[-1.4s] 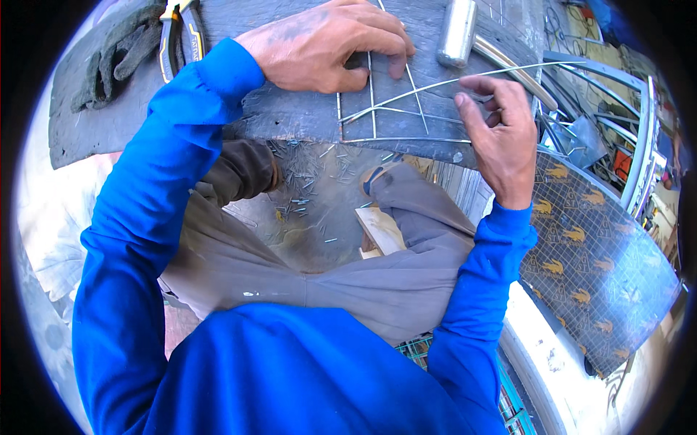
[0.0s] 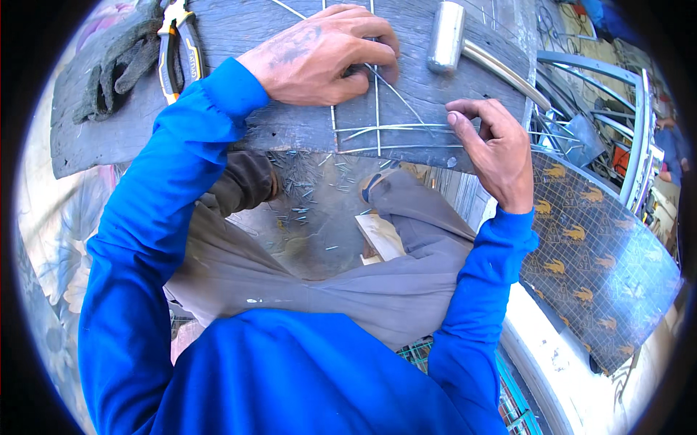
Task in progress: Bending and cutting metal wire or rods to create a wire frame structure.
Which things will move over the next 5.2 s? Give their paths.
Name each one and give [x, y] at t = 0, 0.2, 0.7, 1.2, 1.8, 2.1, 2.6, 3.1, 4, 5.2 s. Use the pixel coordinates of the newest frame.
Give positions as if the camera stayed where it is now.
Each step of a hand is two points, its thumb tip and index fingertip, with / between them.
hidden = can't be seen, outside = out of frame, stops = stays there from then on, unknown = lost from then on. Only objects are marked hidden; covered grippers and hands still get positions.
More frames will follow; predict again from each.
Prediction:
short straight metal wire: [357, 59] [360, 57] [369, 46] outside [183, 23] [187, 43] [189, 51] [183, 53] [192, 64] [192, 64]
long thin metal wire: [457, 126] [461, 127] [456, 125] [450, 122] [449, 122] [458, 125] [459, 128] [456, 128] [457, 129] [479, 130]
left hand: [357, 81]/[388, 70] [353, 77]/[387, 67] [362, 57]/[386, 55] [334, 20]/[378, 24] [216, 33]/[236, 29] [199, 56]/[216, 47] [197, 70]/[208, 60] [175, 68]/[193, 49] [314, 91]/[322, 74] [317, 109]/[327, 95]
right hand: [455, 120]/[455, 111] [468, 118]/[467, 111] [453, 122]/[454, 117] [447, 120]/[447, 116] [447, 122]/[450, 118] [446, 121]/[449, 117] [443, 125]/[445, 113] [424, 130]/[424, 119] [412, 131]/[416, 121] [518, 125]/[510, 114]

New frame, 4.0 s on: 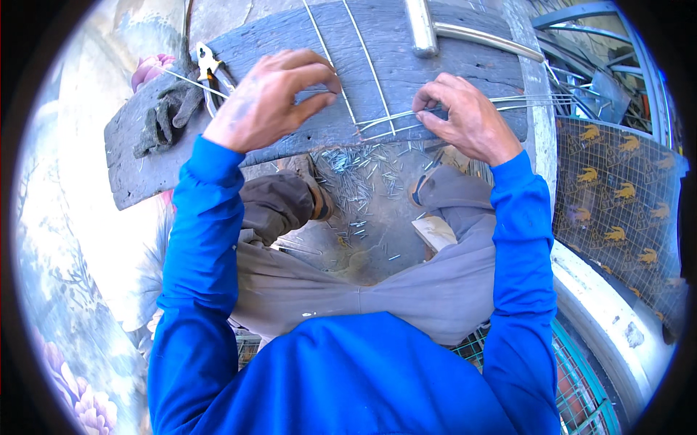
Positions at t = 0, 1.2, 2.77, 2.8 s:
short straight metal wire: [225, 97] [225, 97] [213, 90] [212, 89]
long thin metal wire: [463, 103] [485, 99] [469, 103] [469, 103]
left hand: [328, 99]/[330, 85] [338, 115]/[343, 103] [273, 87]/[267, 84] [274, 87]/[268, 84]
right hand: [423, 115]/[424, 106] [516, 82]/[506, 75] [467, 43]/[467, 31] [461, 40]/[462, 28]

